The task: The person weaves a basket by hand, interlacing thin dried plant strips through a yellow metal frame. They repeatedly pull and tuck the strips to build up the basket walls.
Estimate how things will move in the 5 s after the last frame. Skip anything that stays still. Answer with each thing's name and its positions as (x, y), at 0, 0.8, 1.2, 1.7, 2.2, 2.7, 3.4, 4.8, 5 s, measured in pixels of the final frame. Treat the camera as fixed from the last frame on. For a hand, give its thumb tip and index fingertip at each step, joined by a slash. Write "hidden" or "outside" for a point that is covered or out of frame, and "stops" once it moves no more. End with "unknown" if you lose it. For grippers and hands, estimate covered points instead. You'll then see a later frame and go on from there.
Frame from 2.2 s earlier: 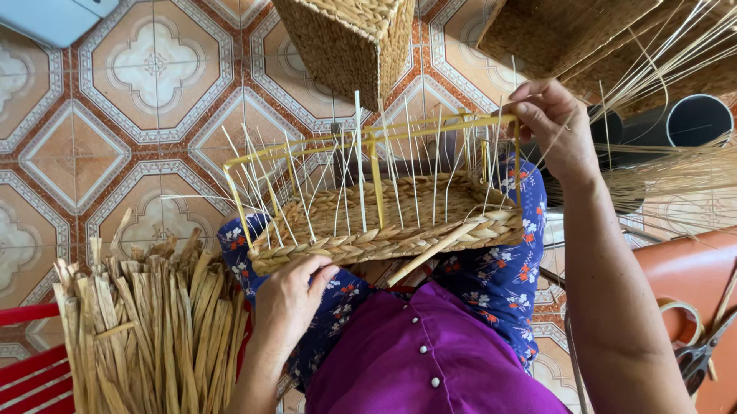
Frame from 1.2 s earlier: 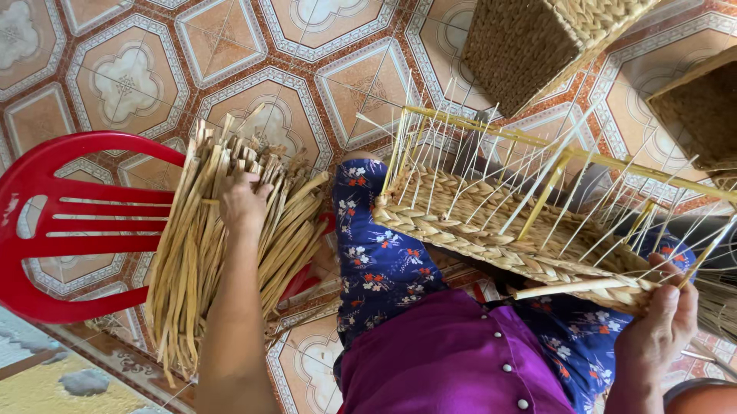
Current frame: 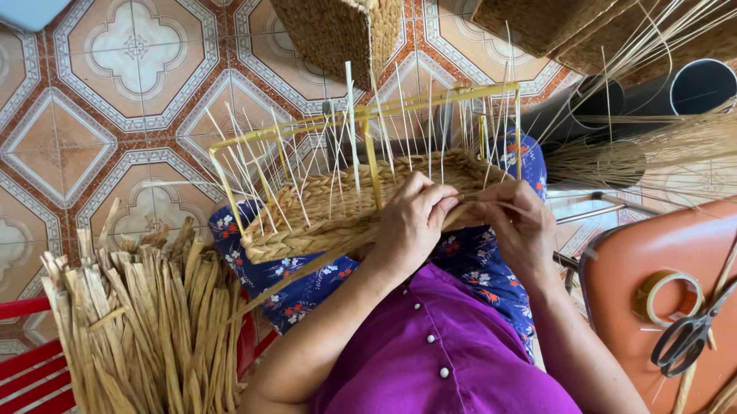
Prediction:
long dried plant strip: (302, 273) (294, 287) (257, 324) (436, 181) (457, 176) (431, 211) (306, 170) (248, 236) (235, 248)
left hand: (458, 198)/(453, 191) (462, 212)/(452, 189) (433, 216)/(438, 203) (432, 195)/(430, 178) (443, 183)/(440, 185) (424, 227)/(414, 194) (428, 211)/(411, 205) (402, 219)/(382, 206) (410, 205)/(406, 205)
right hand: (480, 200)/(484, 195) (464, 189)/(466, 185) (474, 179)/(472, 171) (455, 194)/(455, 186) (457, 191)/(458, 187) (445, 190)/(447, 184) (433, 201)/(437, 191) (419, 202)/(421, 189) (427, 198)/(427, 185)

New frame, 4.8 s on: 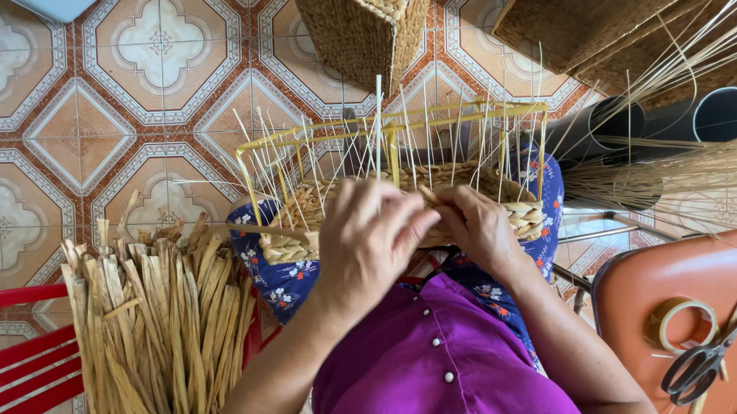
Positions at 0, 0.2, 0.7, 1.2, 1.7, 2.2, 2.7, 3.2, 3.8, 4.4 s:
long dried plant strip: (271, 231) (254, 242) (280, 274) (286, 273) (331, 179) (324, 235) (300, 256) (296, 273) (305, 289) (392, 233)
left hand: (426, 226)/(407, 212) (429, 212)/(424, 212) (420, 216)/(414, 205) (413, 235)/(417, 213) (412, 212)/(405, 219) (399, 230)/(358, 177) (357, 215)/(337, 180) (417, 236)/(413, 209) (408, 209)/(401, 203) (371, 223)/(377, 224)
right hand: (439, 209)/(441, 197) (447, 207)/(448, 193) (437, 218)/(434, 207) (447, 199)/(446, 188) (431, 209)/(432, 199) (427, 215)/(415, 200) (422, 206)/(426, 200) (437, 196)/(440, 186) (421, 203)/(425, 191) (415, 207)/(406, 193)

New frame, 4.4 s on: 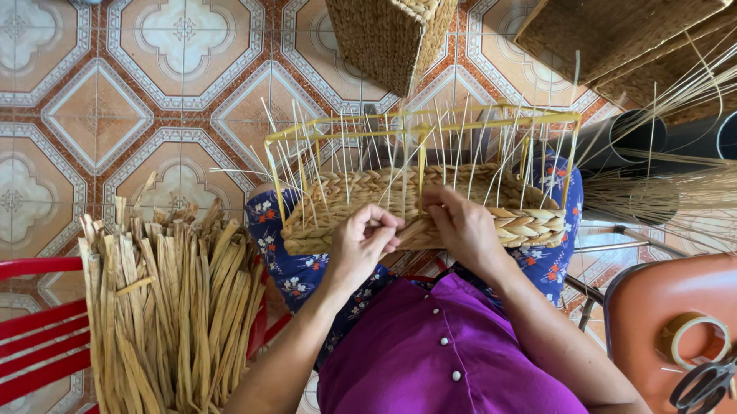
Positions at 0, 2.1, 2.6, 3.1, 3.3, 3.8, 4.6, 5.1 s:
partly woven basket with yellow metal frame: (421, 191) (435, 185) (436, 190) (438, 189) (438, 188) (440, 187) (435, 188) (434, 190)
long dried plant strip: (409, 231) (347, 265) (291, 283) (290, 279) (290, 276) (292, 278) (272, 288) (275, 215)
long dried plant strip: hidden hidden (413, 234) (426, 225) (428, 226) (431, 231) (313, 292) (222, 339)
right hand: (433, 207)/(425, 193) (573, 184)/(572, 173) (423, 259)/(419, 237) (450, 216)/(450, 202) (447, 213)/(449, 201) (450, 211)/(450, 197) (435, 216)/(432, 195) (427, 211)/(425, 200)

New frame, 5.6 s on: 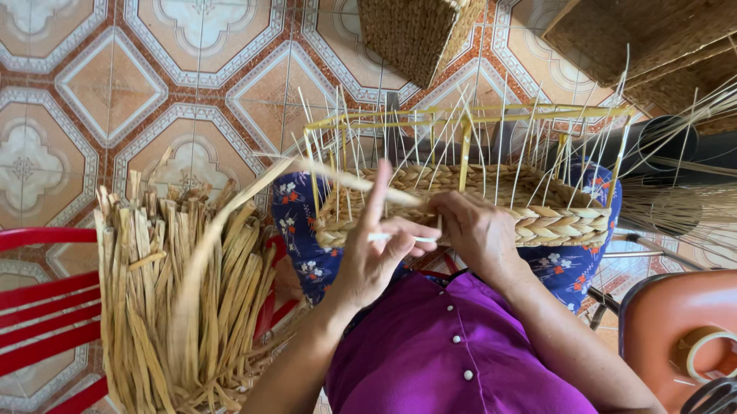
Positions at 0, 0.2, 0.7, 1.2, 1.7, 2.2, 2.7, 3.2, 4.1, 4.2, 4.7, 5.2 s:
long dried plant strip: (334, 175) (272, 246) (275, 241) (266, 237) (293, 303) (264, 241) (224, 249) (374, 57) (263, 234) (372, 214) (355, 74) (268, 248)
long dried plant strip: (213, 236) (395, 251) (299, 254) (300, 142) (276, 299) (293, 279) (266, 155) (242, 287) (179, 257) (171, 253) (284, 237) (355, 238)
left hand: (402, 228)/(387, 176) (389, 216)/(373, 197) (409, 214)/(410, 201) (415, 199)/(426, 190) (403, 232)/(384, 186) (390, 239)/(394, 214) (385, 219)/(370, 209) (398, 188)/(406, 190) (358, 224)/(364, 208) (346, 217)/(344, 203) (380, 178)/(385, 184) (346, 226)/(335, 212)
right hand: (442, 206)/(438, 201) (442, 210)/(440, 198) (437, 208)/(439, 192) (436, 202)/(438, 189) (422, 209)/(416, 202) (425, 199)/(429, 190) (403, 207)/(406, 199) (422, 200)/(421, 194) (397, 211)/(397, 198) (385, 216)/(386, 204) (406, 197)/(403, 192) (384, 202)/(387, 196)

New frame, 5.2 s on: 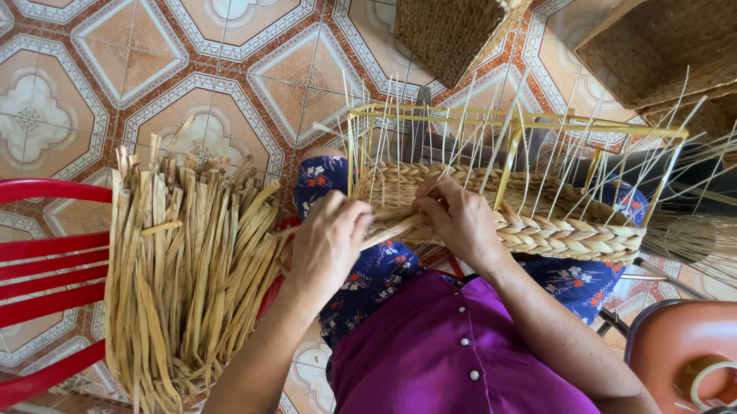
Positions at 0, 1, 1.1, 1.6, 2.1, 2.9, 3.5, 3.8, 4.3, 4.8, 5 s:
long dried plant strip: (288, 233) (377, 222) (361, 218) (268, 193) (354, 249) (253, 139) (345, 213) (360, 227) (193, 207) (297, 75) (303, 98)
long dried plant strip: (386, 233) (296, 208) (287, 212) (368, 237) (239, 250) (308, 238) (357, 230) hidden hidden hidden hidden
left hand: (378, 221)/(369, 205) (401, 170)/(406, 181) (396, 181)/(407, 180) (365, 209)/(346, 191) (361, 221)/(351, 201) (379, 197)/(386, 198) (351, 215)/(333, 195) (360, 241)/(352, 205) (350, 206)/(337, 199) (362, 198)/(363, 205) (356, 216)/(350, 194)
right hand: (420, 201)/(422, 195) (420, 195)/(419, 188) (414, 197)/(413, 190) (397, 209)/(401, 193) (403, 198)/(411, 191) (401, 201)/(403, 190) (390, 205)/(389, 197) (385, 195)/(388, 187) (368, 209)/(371, 200) (381, 197)/(381, 190) (371, 206)/(369, 197)

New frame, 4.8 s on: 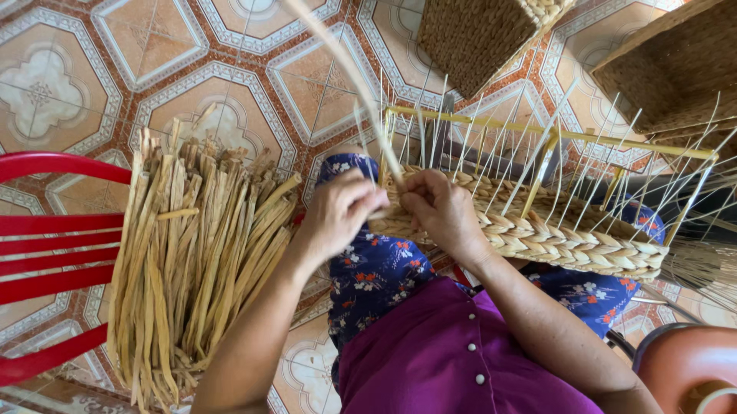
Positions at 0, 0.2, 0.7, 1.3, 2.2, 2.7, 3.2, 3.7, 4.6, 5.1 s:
long dried plant strip: (348, 67) (351, 89) (359, 146) (368, 215) (348, 235) (348, 235) (348, 235) (250, 247) (215, 184) (191, 191)
long dried plant strip: hidden hidden hidden (372, 100) (412, 111) (391, 122) (274, 168) (249, 142) (337, 88) (372, 108)
left hand: (387, 196)/(386, 203) (382, 214)/(377, 191) (370, 228)/(370, 207) (369, 191)/(371, 186) (354, 176)/(358, 171) (328, 170)/(336, 174) (359, 248)/(353, 238) (370, 213)/(368, 208) (373, 191)/(375, 187) (377, 211)/(383, 201)
right hand: (405, 197)/(405, 190) (394, 206)/(392, 197) (399, 188)/(402, 180) (392, 195)/(401, 177) (421, 194)/(410, 180) (461, 187)/(449, 176) (366, 191)/(366, 176) (353, 185)/(365, 188) (399, 185)/(389, 164) (389, 188)/(395, 164)

